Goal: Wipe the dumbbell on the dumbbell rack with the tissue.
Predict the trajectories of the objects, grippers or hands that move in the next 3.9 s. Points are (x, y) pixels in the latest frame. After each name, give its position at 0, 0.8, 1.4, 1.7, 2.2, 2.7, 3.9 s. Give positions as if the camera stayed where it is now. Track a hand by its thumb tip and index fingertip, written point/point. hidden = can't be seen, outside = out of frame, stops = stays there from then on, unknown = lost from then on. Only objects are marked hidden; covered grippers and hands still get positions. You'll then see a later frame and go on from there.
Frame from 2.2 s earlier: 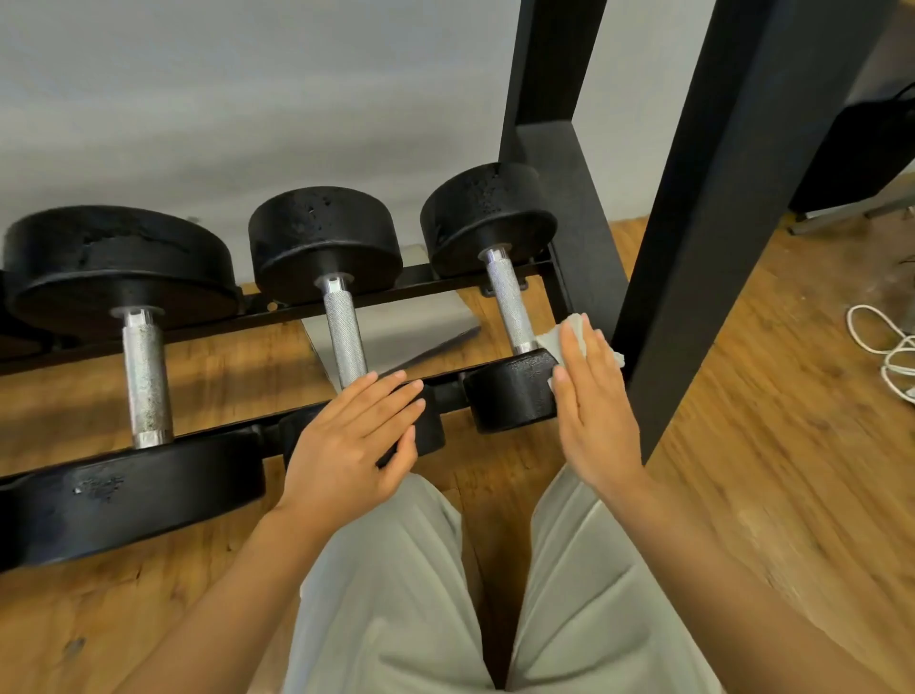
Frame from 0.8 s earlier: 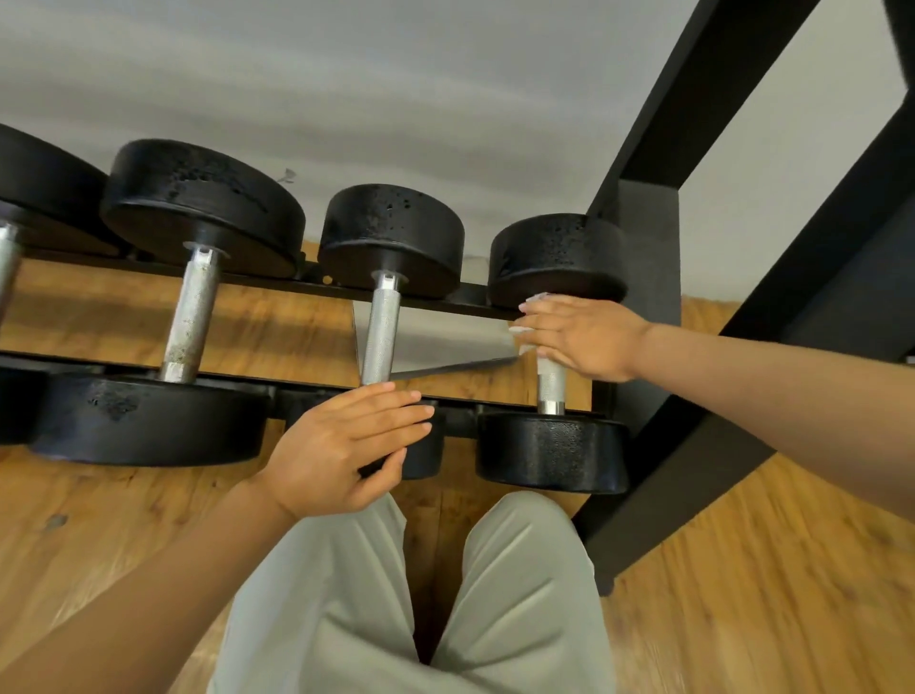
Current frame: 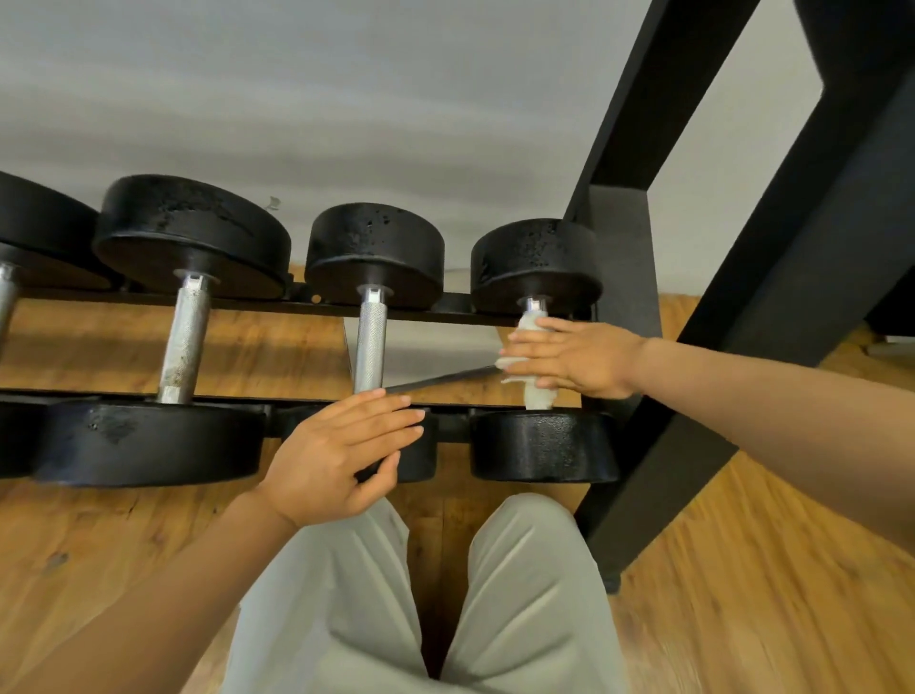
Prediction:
white tissue: (529, 361) (528, 337) (528, 341) (541, 333) (555, 361) (557, 373) (555, 364)
left hand: (400, 448)/(422, 429) (401, 448)/(421, 426) (403, 444)/(425, 408) (404, 447)/(423, 409) (477, 286)/(489, 257) (530, 261)/(561, 252) (524, 259)/(563, 250)
right hand: (536, 376)/(500, 359) (524, 370)/(505, 326) (533, 370)/(517, 322) (519, 395)/(549, 325) (524, 355)/(563, 359) (544, 353)/(565, 384) (554, 362)/(563, 379)

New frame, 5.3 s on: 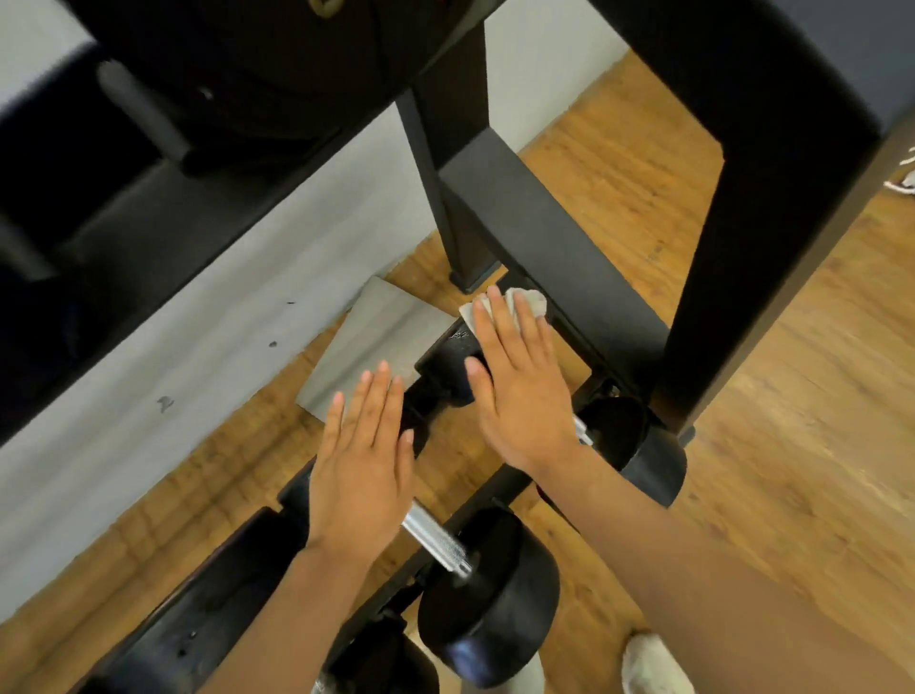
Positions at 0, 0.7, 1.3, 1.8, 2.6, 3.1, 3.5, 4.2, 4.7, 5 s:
white tissue: (506, 308) (478, 294) (480, 362) (472, 374) (504, 320) (519, 316) (490, 311) (336, 493) (285, 484) (289, 501)
left hand: (404, 431)/(387, 380) (386, 442)/(378, 401) (387, 445)/(380, 409) (384, 449)/(382, 414) (381, 446)/(382, 414) (381, 446)/(381, 415) (382, 450)/(382, 417) (276, 566)/(246, 523) (204, 614)/(169, 573) (202, 614)/(167, 576)
right hand: (476, 352)/(483, 299) (466, 337)/(446, 287) (479, 420)/(452, 381) (487, 430)/(454, 394) (503, 357)/(495, 301) (518, 350)/(513, 296) (487, 354)/(467, 298) (353, 513)/(323, 484) (301, 528)/(288, 486) (303, 531)/(290, 482)

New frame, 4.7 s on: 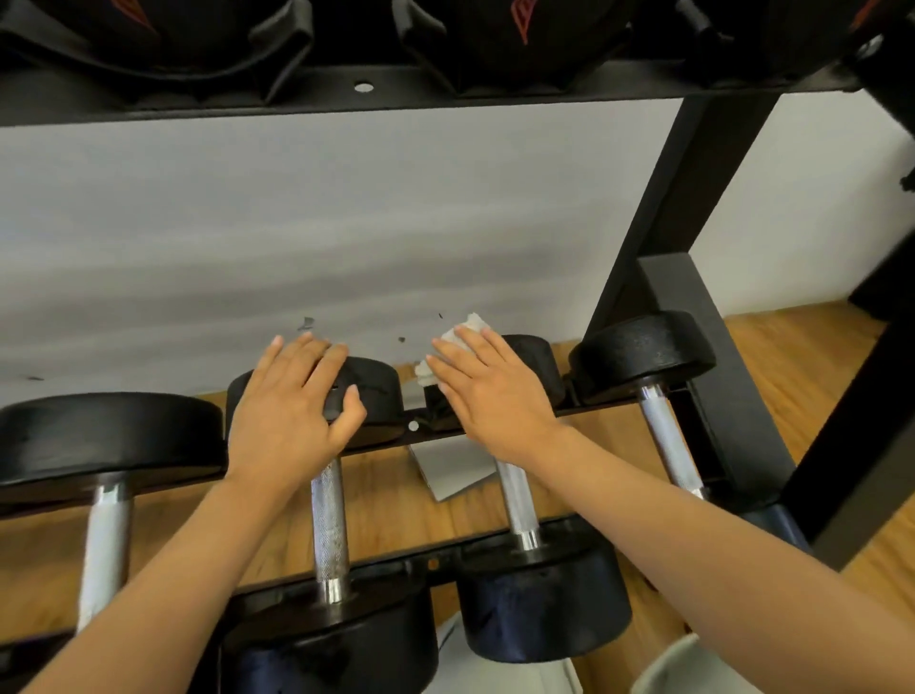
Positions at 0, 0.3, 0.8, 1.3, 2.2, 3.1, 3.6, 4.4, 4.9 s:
white tissue: (452, 348) (445, 363) (419, 388) (463, 332) (516, 343) (486, 346) (497, 449) (504, 485) (507, 488)
right hand: (446, 382)/(440, 362) (447, 385)/(445, 358) (417, 389)/(421, 362) (465, 347)/(473, 316) (532, 331)/(527, 318) (471, 359)/(472, 330) (508, 479)/(482, 464) (517, 504)/(491, 502) (530, 510)/(491, 501)

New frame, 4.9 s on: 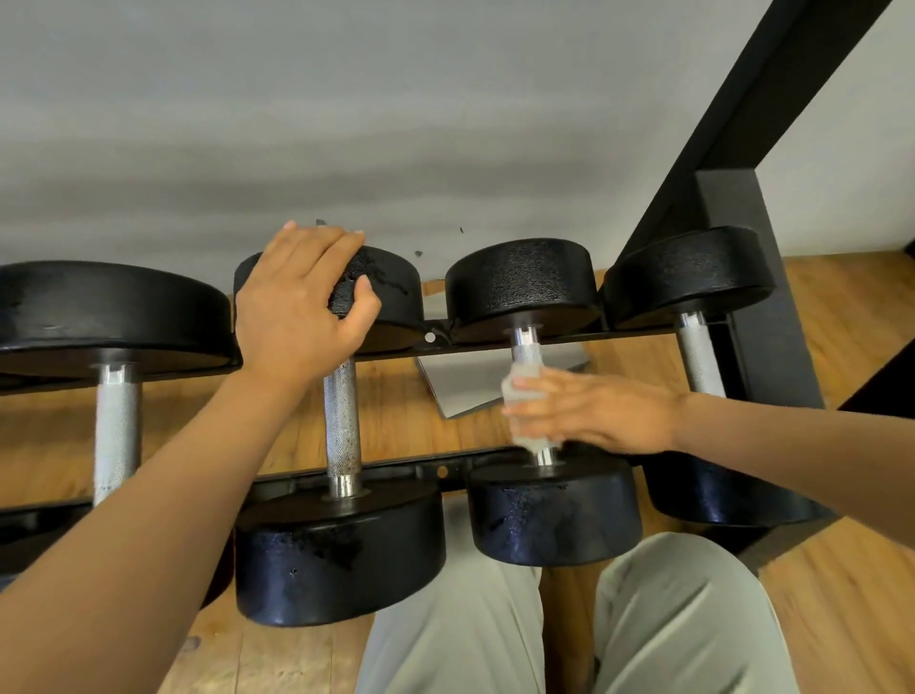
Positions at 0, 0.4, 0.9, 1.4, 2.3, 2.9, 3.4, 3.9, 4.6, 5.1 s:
white tissue: (526, 403) (515, 361) (519, 359) (518, 362) (530, 378) (544, 407) (546, 405) (546, 410) (549, 366) (569, 511)
left hand: (358, 267)/(351, 231) (357, 265)/(350, 231) (356, 267)/(351, 230) (355, 271)/(349, 232) (536, 287)/(553, 245) (463, 311)/(548, 266) (469, 301)/(549, 267) (462, 310)/(551, 269) (466, 303)/(552, 269) (477, 310)/(553, 262)
right hand: (548, 427)/(508, 415) (530, 376)/(503, 342) (533, 376)/(507, 340) (531, 377)/(504, 341) (523, 395)/(568, 376) (538, 402)/(564, 428) (532, 401)/(571, 429) (542, 416)/(568, 429) (530, 359)/(545, 345) (514, 521)/(585, 500)

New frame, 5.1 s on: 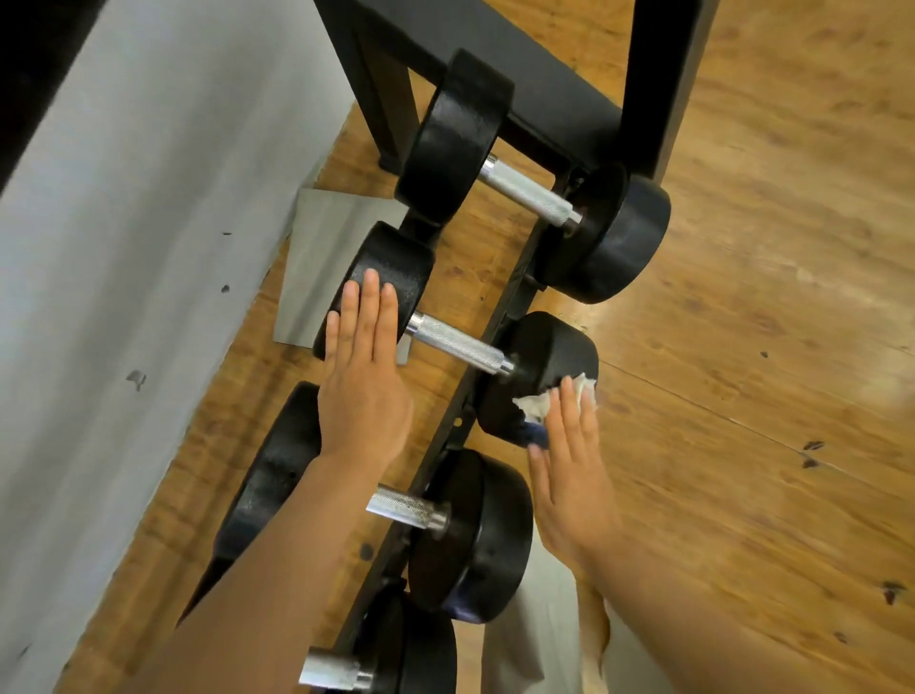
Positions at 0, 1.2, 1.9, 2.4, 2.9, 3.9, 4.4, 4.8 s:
white tissue: (555, 399) (575, 340) (548, 413) (534, 411) (515, 403) (554, 368) (459, 577) (505, 575)
left hand: (371, 363)/(374, 279) (390, 325)/(375, 278) (395, 322)/(377, 275) (394, 323)/(376, 275) (396, 321)/(375, 274) (402, 352)/(377, 298) (334, 486)/(298, 428) (327, 477)/(293, 427)
right hand: (537, 439)/(556, 385) (588, 354)/(571, 326) (538, 434)/(530, 394) (539, 440)/(511, 421) (521, 433)/(494, 413) (558, 375)/(560, 328) (457, 611)/(430, 573) (496, 603)/(489, 551)

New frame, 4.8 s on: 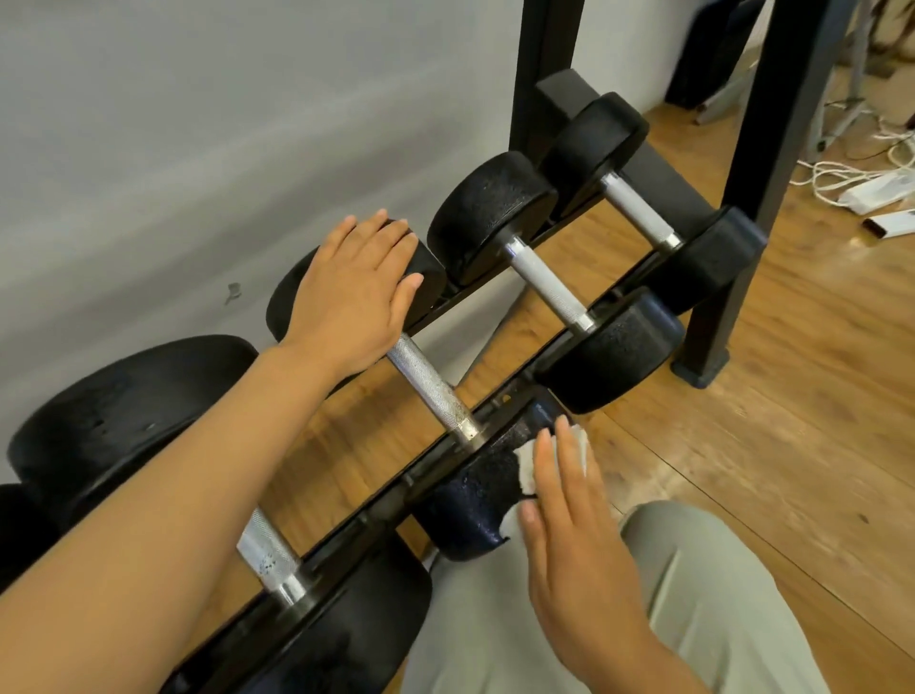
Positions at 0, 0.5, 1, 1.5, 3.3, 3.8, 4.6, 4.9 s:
white tissue: (546, 465) (536, 456) (502, 436) (441, 471) (399, 362) (417, 376) (448, 400) (433, 391)
left hand: (413, 269)/(402, 232) (413, 268)/(402, 232) (410, 269)/(400, 230) (411, 269)/(403, 229) (335, 294)/(354, 238) stops
right hand: (522, 503)/(536, 427) (507, 468)/(547, 396) (478, 464)/(485, 397) (454, 534)/(408, 476) (419, 378)/(378, 376) unknown

